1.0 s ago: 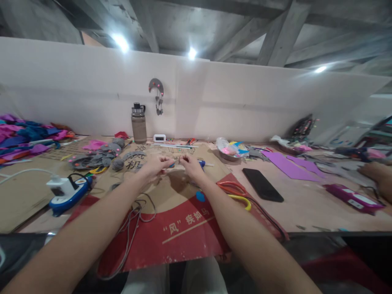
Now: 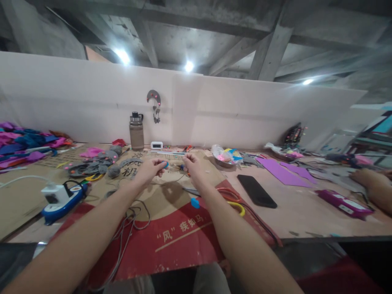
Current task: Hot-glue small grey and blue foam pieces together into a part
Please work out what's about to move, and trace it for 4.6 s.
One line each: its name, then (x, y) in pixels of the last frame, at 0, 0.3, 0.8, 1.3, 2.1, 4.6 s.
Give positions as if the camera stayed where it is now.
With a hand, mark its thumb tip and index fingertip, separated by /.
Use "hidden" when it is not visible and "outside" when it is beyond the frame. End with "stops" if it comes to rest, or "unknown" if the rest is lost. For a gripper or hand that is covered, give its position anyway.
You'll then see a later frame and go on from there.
small blue foam piece: (166, 165) (169, 167) (171, 169) (170, 172) (163, 163) (163, 164)
short grey string: (178, 177) (178, 181) (175, 182) (172, 183) (166, 182) (166, 182)
left hand: (168, 163)/(168, 164) (172, 167)/(172, 165) (174, 169)/(175, 167) (172, 165)/(174, 170) (166, 165)/(164, 165) (163, 163)/(161, 164)
right hand: (183, 157)/(184, 159) (177, 163)/(178, 166) (176, 166)/(176, 169) (175, 169)/(175, 171) (187, 166)/(186, 169) unknown

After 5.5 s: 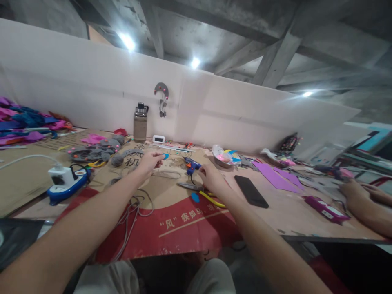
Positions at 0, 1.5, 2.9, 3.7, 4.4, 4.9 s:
blue hot glue gun: (192, 165) (190, 163) (185, 151) stops
left hand: (167, 156)/(165, 157) (163, 150)/(161, 150) stops
right hand: (200, 173)/(199, 174) (189, 166)/(194, 168) (183, 160)/(182, 156) stops

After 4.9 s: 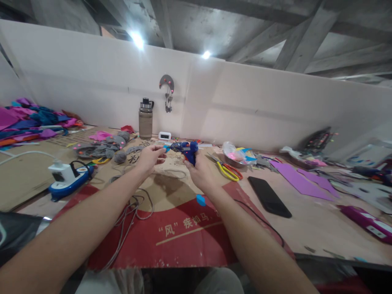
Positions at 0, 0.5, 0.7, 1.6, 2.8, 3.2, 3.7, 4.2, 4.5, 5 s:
small blue foam piece: (167, 149) (167, 149) (167, 149) (168, 149) (167, 148) (165, 146) (166, 147) (172, 153) (176, 156) (178, 158)
blue hot glue gun: (189, 149) (189, 149) (189, 149) (190, 149) (196, 155) (188, 163) (197, 167) hidden hidden hidden
left hand: (168, 149)/(165, 149) (168, 149)/(165, 149) (168, 149)/(165, 149) (169, 149)/(165, 149) (168, 148)/(165, 148) (166, 147)/(164, 145) (166, 147)/(164, 146) (173, 153)/(172, 152) (178, 156)/(178, 156) (181, 159)/(182, 158)
right hand: (186, 160)/(187, 151) (186, 160)/(188, 150) (187, 160)/(188, 151) (187, 160)/(189, 150) (192, 161)/(193, 160) (190, 163)/(191, 162) (175, 166)/(173, 167) (184, 154)/(184, 156) stops

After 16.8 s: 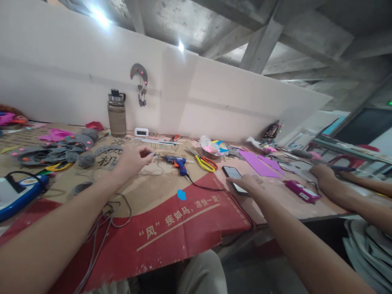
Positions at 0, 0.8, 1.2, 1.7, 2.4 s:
left hand: (152, 155)/(153, 157) (158, 153)/(157, 155) (161, 155)/(162, 155) (162, 158)/(161, 159) (160, 154)/(159, 156)
right hand: (227, 177)/(244, 177) (161, 156)/(165, 142) (165, 155)/(163, 156) (165, 157)/(164, 157) (163, 157)/(162, 162)

